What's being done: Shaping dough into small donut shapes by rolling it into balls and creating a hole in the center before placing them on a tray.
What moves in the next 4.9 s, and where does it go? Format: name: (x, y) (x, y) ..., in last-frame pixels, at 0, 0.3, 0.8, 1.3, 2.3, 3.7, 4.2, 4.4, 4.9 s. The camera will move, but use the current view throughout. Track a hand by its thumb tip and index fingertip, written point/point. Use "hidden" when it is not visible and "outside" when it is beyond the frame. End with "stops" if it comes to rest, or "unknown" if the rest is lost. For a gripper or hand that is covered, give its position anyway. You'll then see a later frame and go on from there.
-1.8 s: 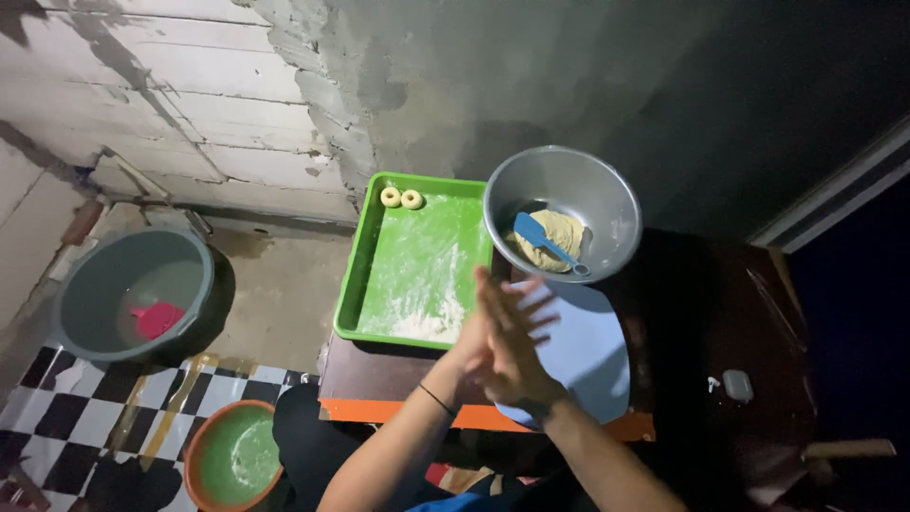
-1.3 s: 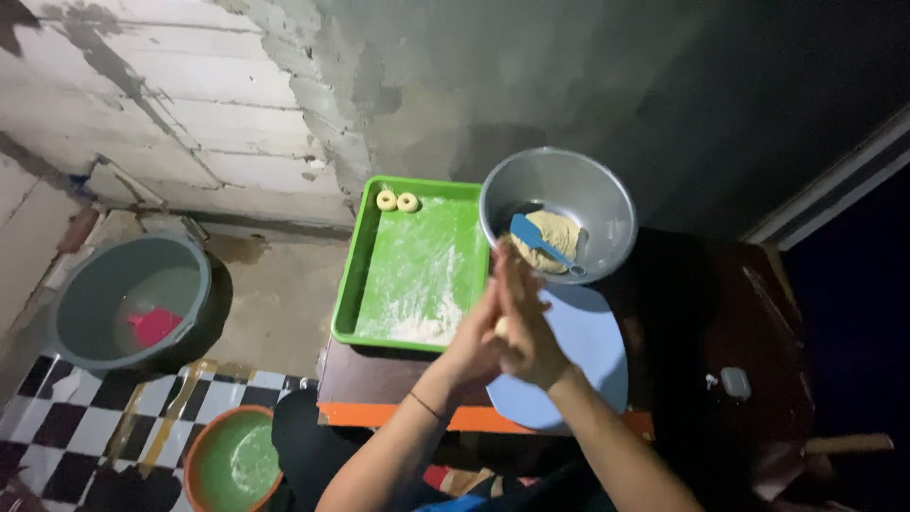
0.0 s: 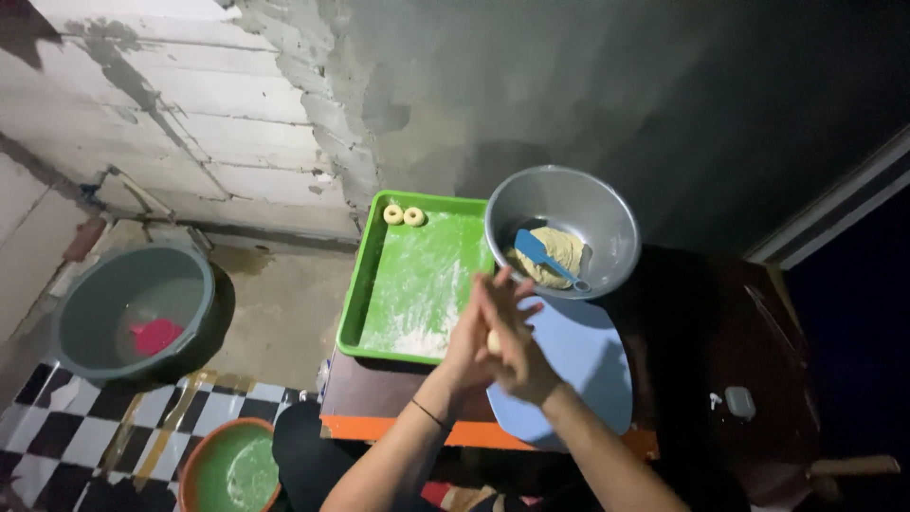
left hand: (469, 279)/(508, 263) (463, 277)/(511, 262) (465, 270)/(531, 274) (471, 286)/(502, 266) (460, 288)/(511, 273) (505, 320)/(497, 273) (466, 302)/(497, 280) (465, 286)/(508, 272) (464, 287)/(509, 285)
right hand: (470, 357)/(478, 283) (471, 356)/(479, 293) (454, 354)/(468, 286) (490, 312)/(489, 266) (456, 396)/(443, 327) (480, 337)/(492, 261) (456, 351)/(462, 290) (445, 370)/(443, 317) (515, 290)/(503, 254)

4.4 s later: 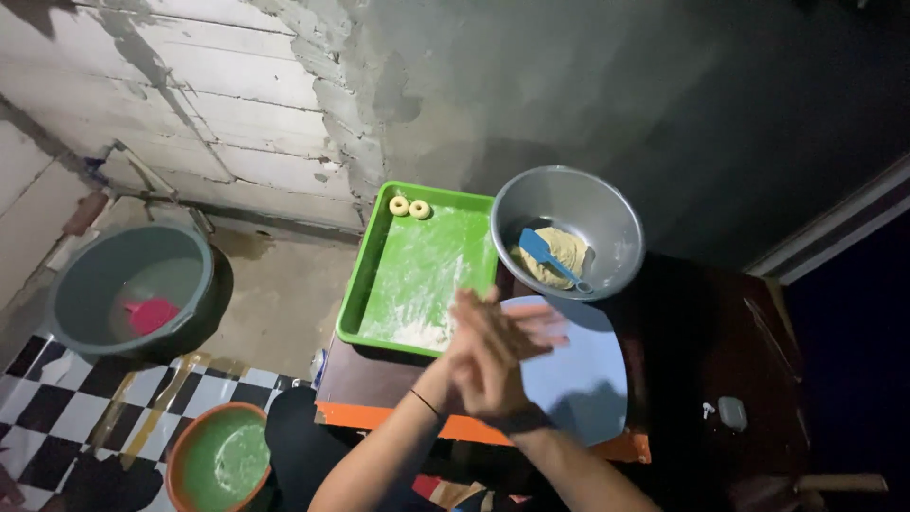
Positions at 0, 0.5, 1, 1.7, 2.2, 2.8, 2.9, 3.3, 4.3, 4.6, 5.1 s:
left hand: (470, 280)/(514, 268) (469, 280)/(514, 282) (477, 291)/(512, 268) (455, 279)/(519, 263) (459, 273)/(503, 250) (476, 270)/(518, 262) (473, 270)/(520, 261) (484, 269)/(518, 261) (522, 314)/(548, 308) (487, 276)/(537, 267) (466, 275)/(509, 265)
right hand: (447, 360)/(448, 307) (522, 285)/(512, 248) (436, 376)/(449, 295) (449, 356)/(448, 283) (515, 310)/(523, 264) (509, 443)/(473, 424) (456, 432)/(438, 430) (484, 323)/(492, 269) (481, 329)/(489, 273) (478, 345)/(488, 285) (457, 354)/(469, 283)

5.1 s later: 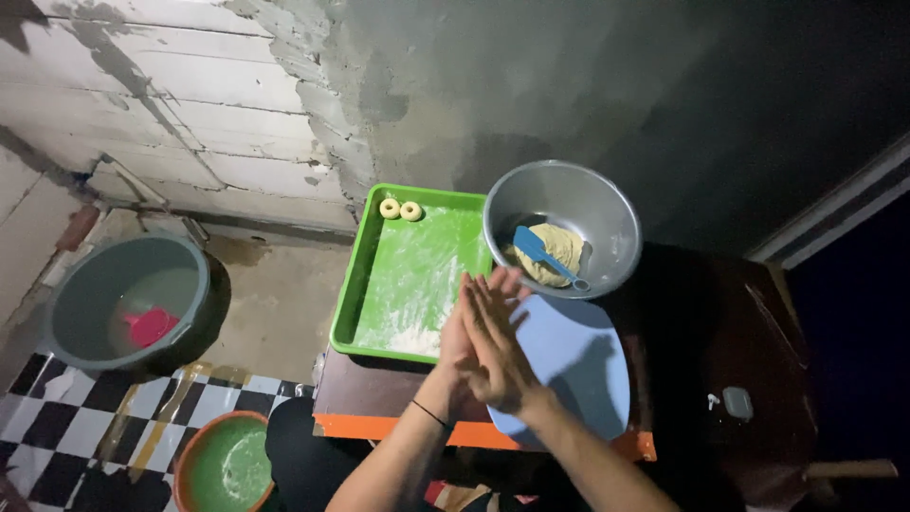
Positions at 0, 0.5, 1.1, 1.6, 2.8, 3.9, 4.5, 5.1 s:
left hand: (458, 278)/(502, 265) (472, 266)/(507, 256) (485, 300)/(503, 275) (463, 266)/(508, 272) (491, 330)/(527, 292) (468, 302)/(519, 274) (473, 279)/(534, 265) (469, 271)/(531, 252)
right hand: (450, 364)/(460, 288) (443, 365)/(453, 287) (438, 367)/(444, 298) (448, 350)/(468, 271) (468, 367)/(479, 289) (453, 360)/(461, 296) (503, 335)/(504, 263) (471, 348)/(527, 265)

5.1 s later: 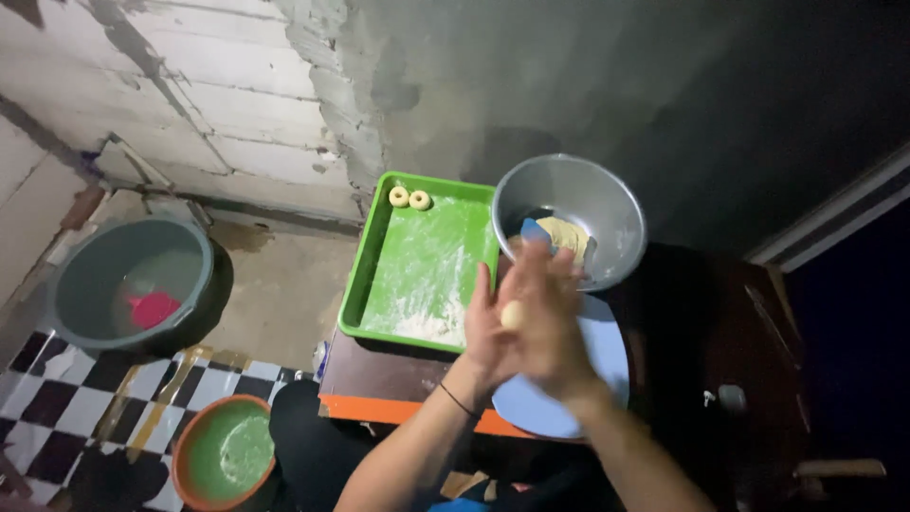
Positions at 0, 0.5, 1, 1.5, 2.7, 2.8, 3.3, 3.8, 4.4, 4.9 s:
small piece of pale dough: (512, 314) (513, 305) (510, 316) (507, 316) (493, 327) (495, 324) (501, 316) stops
left hand: (481, 257)/(543, 241) (477, 263)/(525, 247) (482, 255)/(536, 242) (475, 264)/(525, 244) (476, 270)/(534, 269) (477, 271)/(529, 271) (481, 269)/(527, 269) (485, 266)/(537, 262) (487, 266)/(535, 265) (481, 267)/(526, 259)
right hand: (481, 332)/(539, 253) (506, 316)/(509, 282) (508, 307)/(514, 265) (522, 298)/(531, 251) (496, 339)/(475, 298) (495, 337)/(477, 297) (496, 331)/(493, 276) stops

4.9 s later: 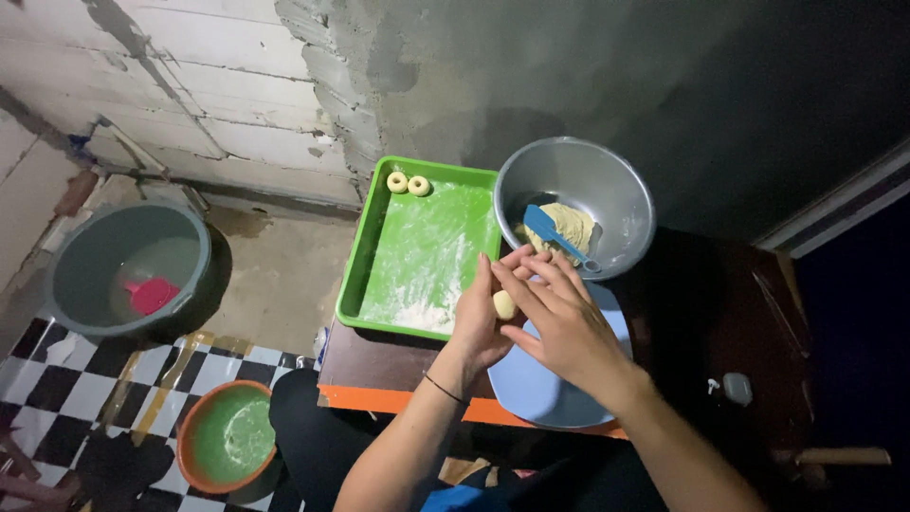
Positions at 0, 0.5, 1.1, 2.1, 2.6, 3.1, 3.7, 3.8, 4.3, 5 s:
small piece of pale dough: (503, 304) (505, 311) (506, 307) (508, 302) (513, 305) (510, 313) (539, 275) (530, 278) (524, 293) (533, 294)
left hand: (482, 255)/(530, 246) (486, 256)/(535, 251) (490, 255)/(540, 251) (491, 251)/(535, 247) (480, 254)/(538, 240) (475, 254)/(532, 232) (470, 258)/(506, 247) (496, 279)/(512, 266) (517, 299)/(523, 281) (501, 280)/(513, 274)
right hand: (498, 325)/(490, 265) (500, 324)/(485, 272) (494, 328)/(485, 268) (504, 317)/(500, 264) (518, 320)/(520, 254) (551, 288)/(538, 247) (530, 289)/(545, 270) (532, 290)/(541, 269) (521, 309)/(530, 291) (533, 298)/(531, 292)

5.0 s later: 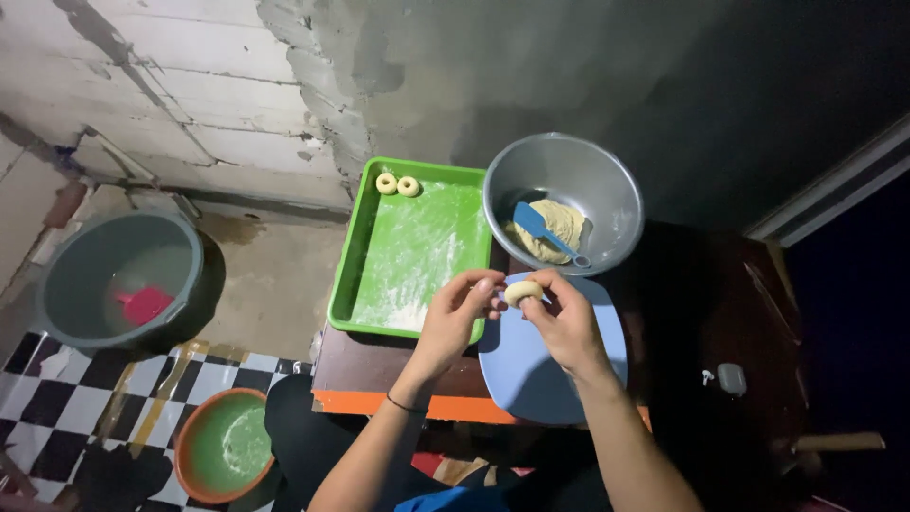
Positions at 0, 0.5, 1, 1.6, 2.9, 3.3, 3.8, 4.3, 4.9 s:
small piece of pale dough: (523, 293) (517, 286) (512, 292) (508, 297) (509, 293) (505, 297) (504, 292) (500, 286) (494, 320)
left hand: (490, 280)/(503, 273) (485, 275)/(495, 267) (508, 295)/(505, 296) (503, 281)/(513, 293) (495, 280)/(505, 293) (498, 280)/(501, 296) (495, 277)/(500, 292) (479, 269)/(506, 282) (488, 265)/(510, 274)
right hand: (524, 297)/(522, 291) (520, 290)/(516, 281) (509, 300)/(513, 285) (518, 293)/(513, 268) (520, 284)/(508, 269) (517, 291)/(508, 273) (516, 295)/(506, 275) (517, 289)/(517, 269) (506, 295)/(501, 275)

